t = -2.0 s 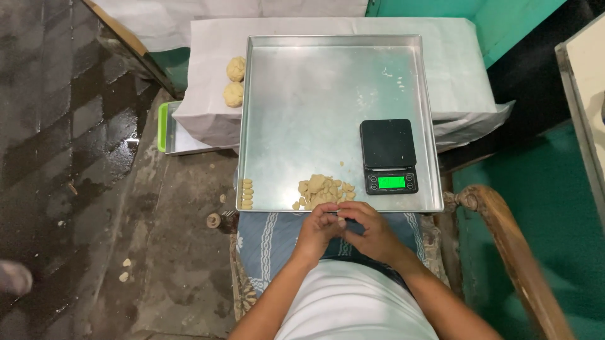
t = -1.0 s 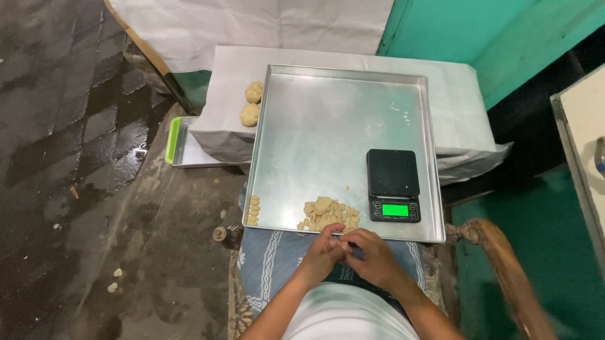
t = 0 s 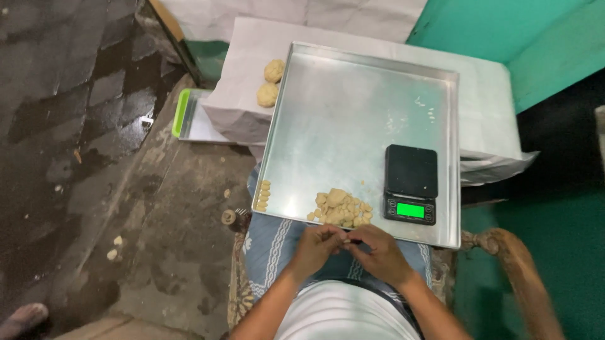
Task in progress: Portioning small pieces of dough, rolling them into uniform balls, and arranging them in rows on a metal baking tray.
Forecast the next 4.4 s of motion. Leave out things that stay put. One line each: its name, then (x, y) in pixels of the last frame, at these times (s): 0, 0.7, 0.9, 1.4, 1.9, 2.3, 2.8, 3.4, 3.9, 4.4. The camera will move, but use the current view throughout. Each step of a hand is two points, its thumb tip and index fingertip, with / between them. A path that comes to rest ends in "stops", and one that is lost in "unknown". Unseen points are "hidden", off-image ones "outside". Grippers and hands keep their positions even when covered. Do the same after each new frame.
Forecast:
small yellow dough piece: (345, 238) (274, 174) (268, 174) stops
small yellow dough piece: hidden hidden hidden hidden hidden hidden (366, 204) (373, 193) (418, 164) (418, 164)
left hand: (345, 235)/(346, 237) (329, 229)/(331, 227) (329, 228)/(332, 225) (327, 219)/(332, 215) (342, 195)/(340, 180) (345, 193)/(341, 179) (345, 195)/(340, 182) (368, 201)/(376, 187) (352, 185)/(351, 176) (352, 188)/(349, 179)
right hand: (349, 246)/(346, 238) (275, 173)/(277, 175) (271, 174)/(272, 177) (328, 184)/(325, 178) (356, 210)/(354, 200) (351, 204)/(353, 201) (368, 215)/(365, 211) (372, 210)/(371, 204) (430, 184)/(430, 174) (425, 187)/(425, 178)

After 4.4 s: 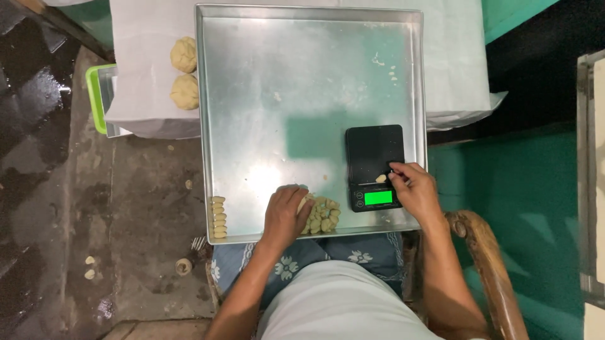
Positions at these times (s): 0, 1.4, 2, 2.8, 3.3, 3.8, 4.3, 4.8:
small yellow dough piece: (381, 178) (321, 212) (323, 212) (324, 213) (321, 223) (319, 229) (316, 235) hidden
left hand: (312, 201)/(308, 191) (321, 203)/(317, 202) (321, 208)/(315, 199) (316, 205)/(321, 194) (323, 215)/(322, 199) (329, 233)/(323, 213) (322, 221)/(323, 207) (314, 177)/(323, 150)
right hand: (391, 176)/(390, 166) (312, 219)/(314, 206) (319, 217)/(312, 210) (320, 215)/(318, 213) (322, 223)/(318, 222) (326, 243)/(324, 241) (323, 231)/(321, 226) (330, 189)/(325, 152)

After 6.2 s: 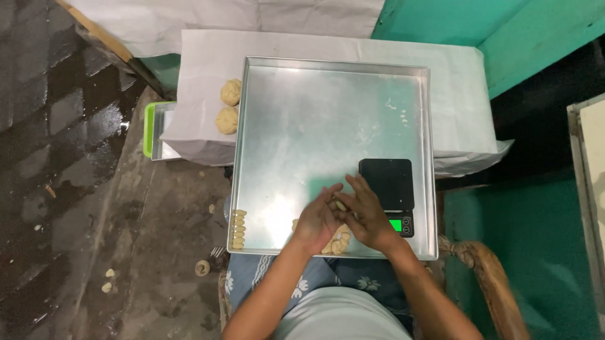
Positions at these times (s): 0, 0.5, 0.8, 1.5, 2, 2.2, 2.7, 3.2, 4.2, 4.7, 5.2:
small yellow dough piece: (340, 206) (341, 218) (338, 219) (340, 217) (351, 214) hidden hidden hidden hidden hidden hidden
left hand: (323, 187)/(342, 183) (343, 217)/(339, 196) (342, 219)/(340, 196) (340, 215)/(339, 208) (345, 213)/(347, 203) (322, 199)/(327, 183) (345, 199)/(337, 171) (349, 208)/(351, 176) (342, 189)/(331, 168) (339, 186)/(330, 166) (344, 193)/(335, 172)
right hand: (337, 215)/(335, 195) (339, 227)/(335, 211) (336, 230)/(334, 214) (341, 223)/(339, 214) (359, 187)/(356, 174) (350, 187)/(346, 170) (348, 203)/(343, 173) (366, 187)/(359, 162) (345, 188)/(341, 168) (345, 193)/(338, 171) (354, 188)/(351, 170)

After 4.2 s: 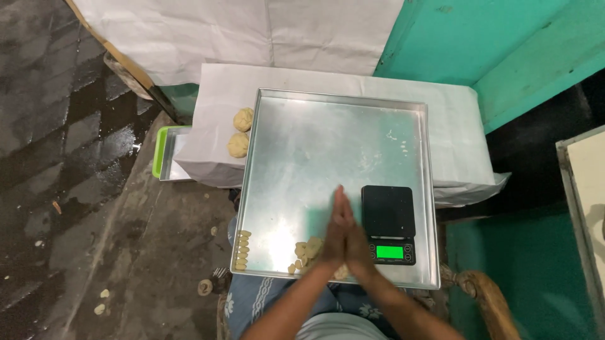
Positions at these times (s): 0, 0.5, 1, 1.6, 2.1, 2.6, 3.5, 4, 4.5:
left hand: (345, 212)/(335, 192) (342, 209)/(334, 190) (347, 216)/(338, 195) (342, 205)/(334, 187) (340, 208)/(337, 192) (340, 217)/(356, 208) (343, 233)/(344, 225) stops
right hand: (347, 211)/(344, 192) (348, 216)/(342, 195) (356, 211)/(354, 194) (348, 227)/(337, 194) (355, 224)/(350, 197) (348, 221)/(350, 192) (345, 241)/(338, 223) (342, 245)/(337, 231) (342, 246)/(339, 230)

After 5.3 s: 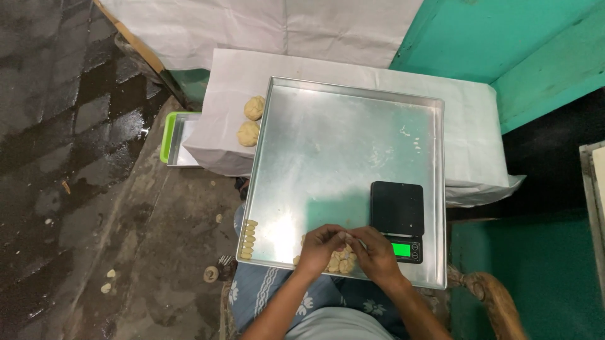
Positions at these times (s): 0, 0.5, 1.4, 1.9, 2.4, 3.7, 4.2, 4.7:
small yellow dough piece: (346, 234) (314, 222) (253, 219) stops
left hand: (343, 234)/(347, 233) (330, 257)/(332, 251) (330, 266)/(324, 266) (330, 268)/(327, 268) (334, 241)/(331, 231) (342, 245)/(342, 236) (336, 242)/(336, 238) (335, 243)/(334, 238)
right hand: (349, 240)/(344, 235) (316, 226)/(313, 222) (258, 218)/(258, 220) (267, 211)/(264, 208) (353, 248)/(348, 239) (339, 252)/(339, 238) (352, 247)/(349, 241) (344, 254)/(345, 242)

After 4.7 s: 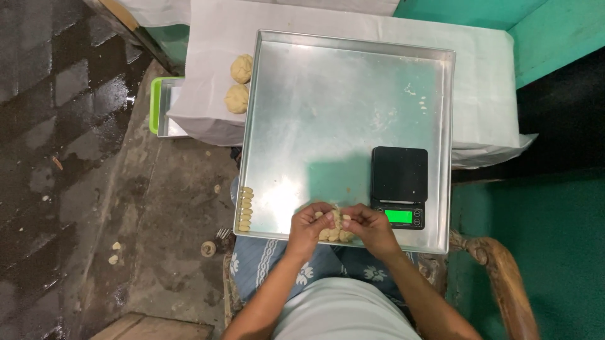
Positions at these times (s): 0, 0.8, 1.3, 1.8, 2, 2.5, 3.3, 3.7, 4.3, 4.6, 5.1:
small yellow dough piece: (346, 218) (395, 188) (395, 188) (395, 188) (395, 188) (395, 188) (395, 188) (395, 188) (395, 187) hidden hidden
pinch of yellow dough: (319, 215) (329, 225) stops
left hand: (333, 212)/(332, 207) (337, 221)/(341, 215) (330, 221)/(332, 214) (330, 224)/(333, 217) (328, 224)/(333, 216) (325, 228)/(329, 214) (328, 229)/(331, 217) (327, 229)/(330, 216) (335, 230)/(331, 218) stops
right hand: (343, 223)/(343, 211) (335, 233)/(335, 219) (337, 233)/(336, 226) (337, 234)/(339, 227) (337, 234)/(339, 226) (340, 234)/(337, 225) (337, 234)/(334, 230) (386, 199)/(387, 196) (395, 190)/(400, 188) (383, 190)/(386, 189) (372, 207)/(376, 204)

